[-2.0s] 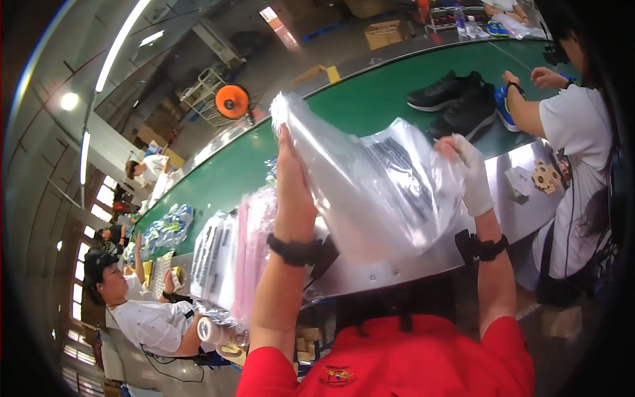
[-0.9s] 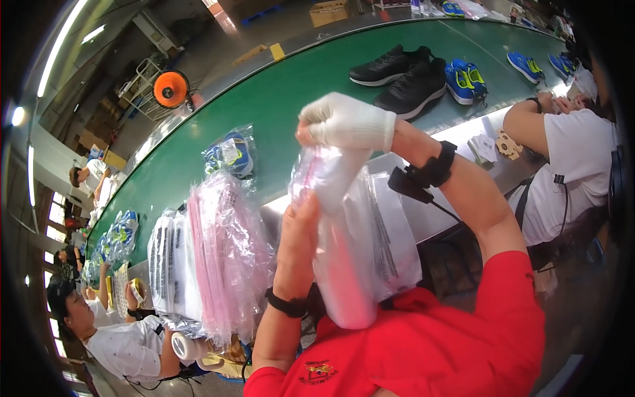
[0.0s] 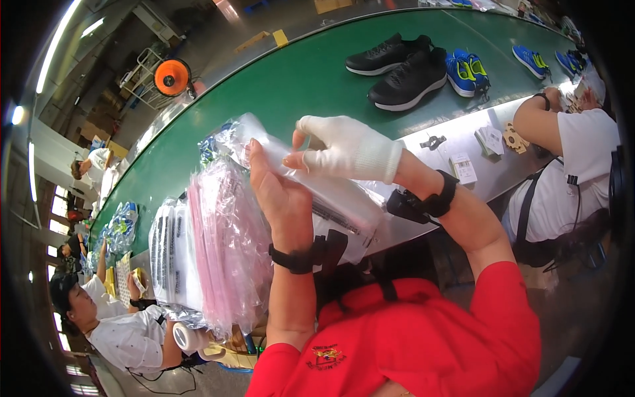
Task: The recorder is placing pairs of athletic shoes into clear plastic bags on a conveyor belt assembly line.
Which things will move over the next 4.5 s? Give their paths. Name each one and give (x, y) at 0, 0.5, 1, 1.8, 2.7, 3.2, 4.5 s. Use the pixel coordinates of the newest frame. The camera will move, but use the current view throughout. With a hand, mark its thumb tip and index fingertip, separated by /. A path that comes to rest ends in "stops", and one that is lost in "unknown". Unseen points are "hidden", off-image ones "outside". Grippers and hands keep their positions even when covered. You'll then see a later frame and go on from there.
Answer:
bundle of clear plastic bags: (316, 189) (318, 185) (326, 191) (324, 192) (323, 225) (318, 209) (317, 167)
pair of blue athletic shoes: (467, 73) (467, 73) (467, 73) (467, 73) (467, 73) (467, 73) (450, 40)
clear plastic bag: hidden hidden hidden (342, 194) (342, 201) (343, 183) (349, 135)
left hand: (251, 142)/(265, 134) (263, 147)/(276, 139) (272, 141)/(296, 129) (289, 137)/(303, 133) (287, 177)/(309, 166) (280, 169)/(292, 162) (282, 117)/(293, 122)
right hand: (292, 158)/(309, 145) (285, 154)/(311, 151) (296, 137)/(314, 149) (318, 155)/(315, 147) (338, 195)/(327, 187) (330, 190)/(318, 182) (479, 58)/(465, 54)

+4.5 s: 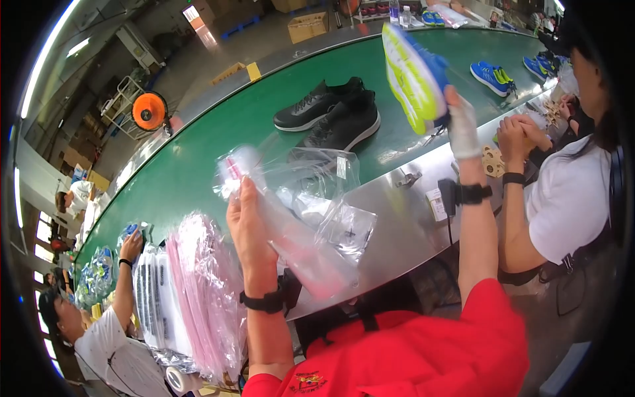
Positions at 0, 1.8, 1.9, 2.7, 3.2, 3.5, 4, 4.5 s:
bundle of clear plastic bags: (283, 228) (343, 175) (339, 178) (384, 215) (293, 222) (325, 240) (342, 219) (370, 194)
pair of blue athletic shoes: (417, 79) (343, 238) (349, 230) (359, 211) (340, 206) (348, 171) (359, 127) (365, 96)
clear plastic bag: (313, 194) (361, 227) (370, 222) (357, 217) (349, 215) (355, 176) (361, 131) (365, 101)
left hand: (245, 180)/(256, 185) (364, 211)/(359, 206) (357, 215)/(350, 211) (377, 240)/(381, 229) (321, 251)/(315, 254) (361, 278)/(352, 280) (392, 261)/(382, 255) (385, 237)/(373, 246)
right hand: (449, 90)/(435, 87) (342, 284)/(342, 277) (347, 276)/(348, 270) (324, 296)/(319, 295) (310, 258)/(310, 258) (301, 254)/(294, 252) (341, 222)/(334, 205) (371, 126)/(374, 123)

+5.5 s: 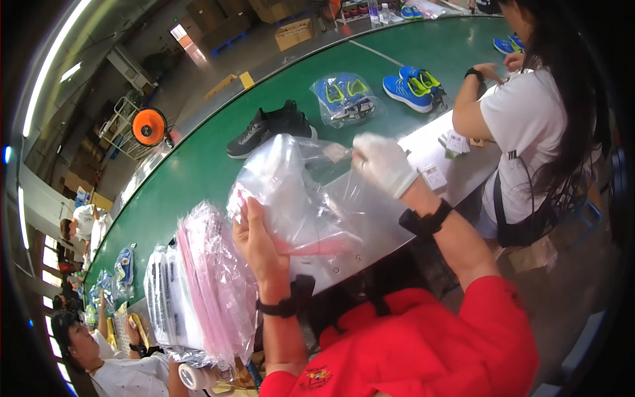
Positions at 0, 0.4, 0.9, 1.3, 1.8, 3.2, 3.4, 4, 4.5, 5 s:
bundle of clear plastic bags: (278, 198) (343, 195) (282, 192) (285, 161) (284, 171) (294, 102) (324, 198) (320, 188) (357, 185) (362, 142)
pair of blue athletic shoes: (413, 88) (413, 88) (413, 88) (408, 85) (394, 92) (355, 182) (353, 175) (349, 155) (339, 109) (332, 78)
clear plastic bag: (322, 194) (340, 205) (336, 197) (339, 156) (328, 150) (329, 164) (356, 155) (353, 163) (342, 110) (334, 79)
left hand: (248, 201)/(255, 195) (390, 245)/(392, 237) (270, 187)/(278, 196) (270, 160)/(278, 168) (264, 173)/(270, 181) (343, 106)/(336, 126) (394, 191)/(399, 187) (343, 214)/(341, 212) (413, 227)/(414, 219) (415, 186)/(410, 184)
right hand: (356, 156)/(361, 151) (321, 201)/(314, 181) (321, 219)/(320, 215) (373, 83)/(378, 82) (397, 106)/(408, 103) (365, 248)/(365, 229) (354, 233)/(347, 223) (321, 206)/(325, 196) (322, 192)/(318, 177) (343, 114)/(345, 103)

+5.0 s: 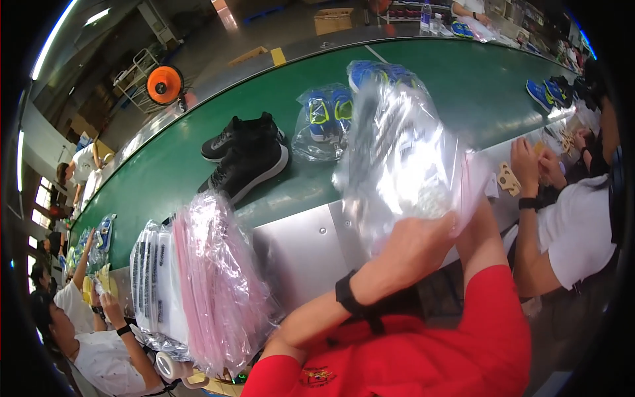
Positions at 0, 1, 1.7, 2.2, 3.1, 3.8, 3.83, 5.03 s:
bundle of clear plastic bags: (407, 169) (375, 240) (345, 228) (343, 224) (350, 224) (356, 220) stops
pair of blue athletic shoes: (382, 79) (391, 106) stops
clear plastic bag: (385, 81) (392, 112) stops
left hand: (449, 233)/(445, 230) (386, 280)/(388, 278) (331, 217)/(335, 220) (333, 206)/(340, 200) (340, 209)/(349, 206) (342, 209)/(353, 209) stops
right hand: (382, 121)/(386, 109) (360, 220)/(359, 215) (358, 179)/(349, 184) (352, 179)/(347, 178) (359, 188)/(355, 177) (365, 185)/(360, 177) stops

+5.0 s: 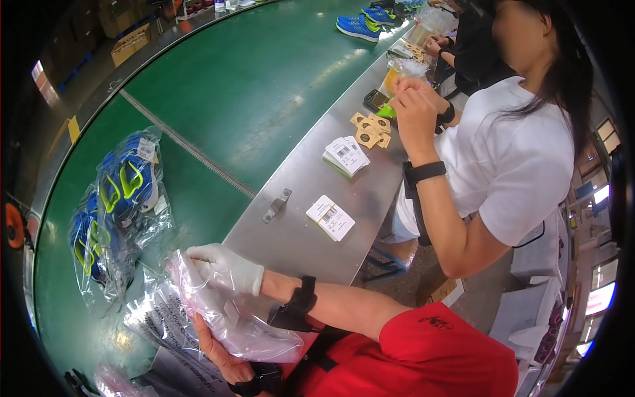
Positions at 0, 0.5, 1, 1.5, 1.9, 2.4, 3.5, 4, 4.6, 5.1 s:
bundle of clear plastic bags: (216, 316) (216, 316) (221, 314) (225, 314) (228, 313) (232, 317) (241, 315) stops
left hand: (193, 316)/(204, 298) (195, 314)/(205, 297) (196, 312)/(209, 295) (201, 313)/(212, 295) (203, 312)/(215, 295) (210, 314)/(216, 297) (220, 309)/(221, 294) (224, 303)/(223, 290) (220, 307)/(222, 293) (225, 308)/(225, 294)
right hand: (187, 268)/(182, 268) (191, 265)/(184, 266) (194, 265)/(187, 264) (202, 275)/(191, 264) (204, 273)/(193, 263) (204, 268)/(196, 267) (213, 265)/(205, 265) (215, 257)/(208, 260) (212, 258)/(199, 262) (216, 263)/(203, 265)

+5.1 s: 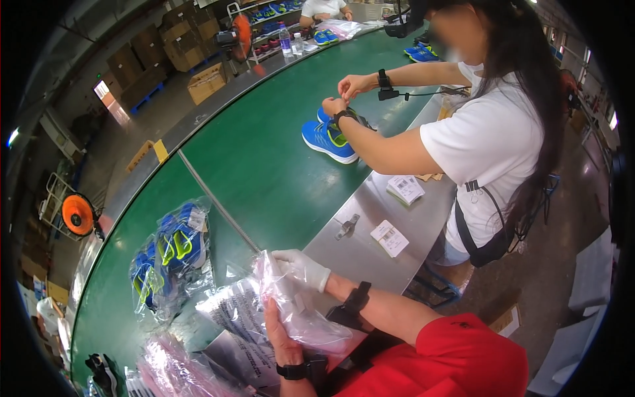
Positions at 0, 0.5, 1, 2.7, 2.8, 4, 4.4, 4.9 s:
bundle of clear plastic bags: (286, 308) (287, 309) (290, 311) (290, 310) (290, 310) (296, 311) (302, 311) (309, 306)
right hand: (270, 264)/(261, 263) (273, 267)/(266, 267) (274, 271)/(266, 268) (278, 267)/(270, 264) (278, 267)/(269, 264) (278, 257)/(271, 262) (282, 254)/(276, 258) (284, 255)/(277, 259)

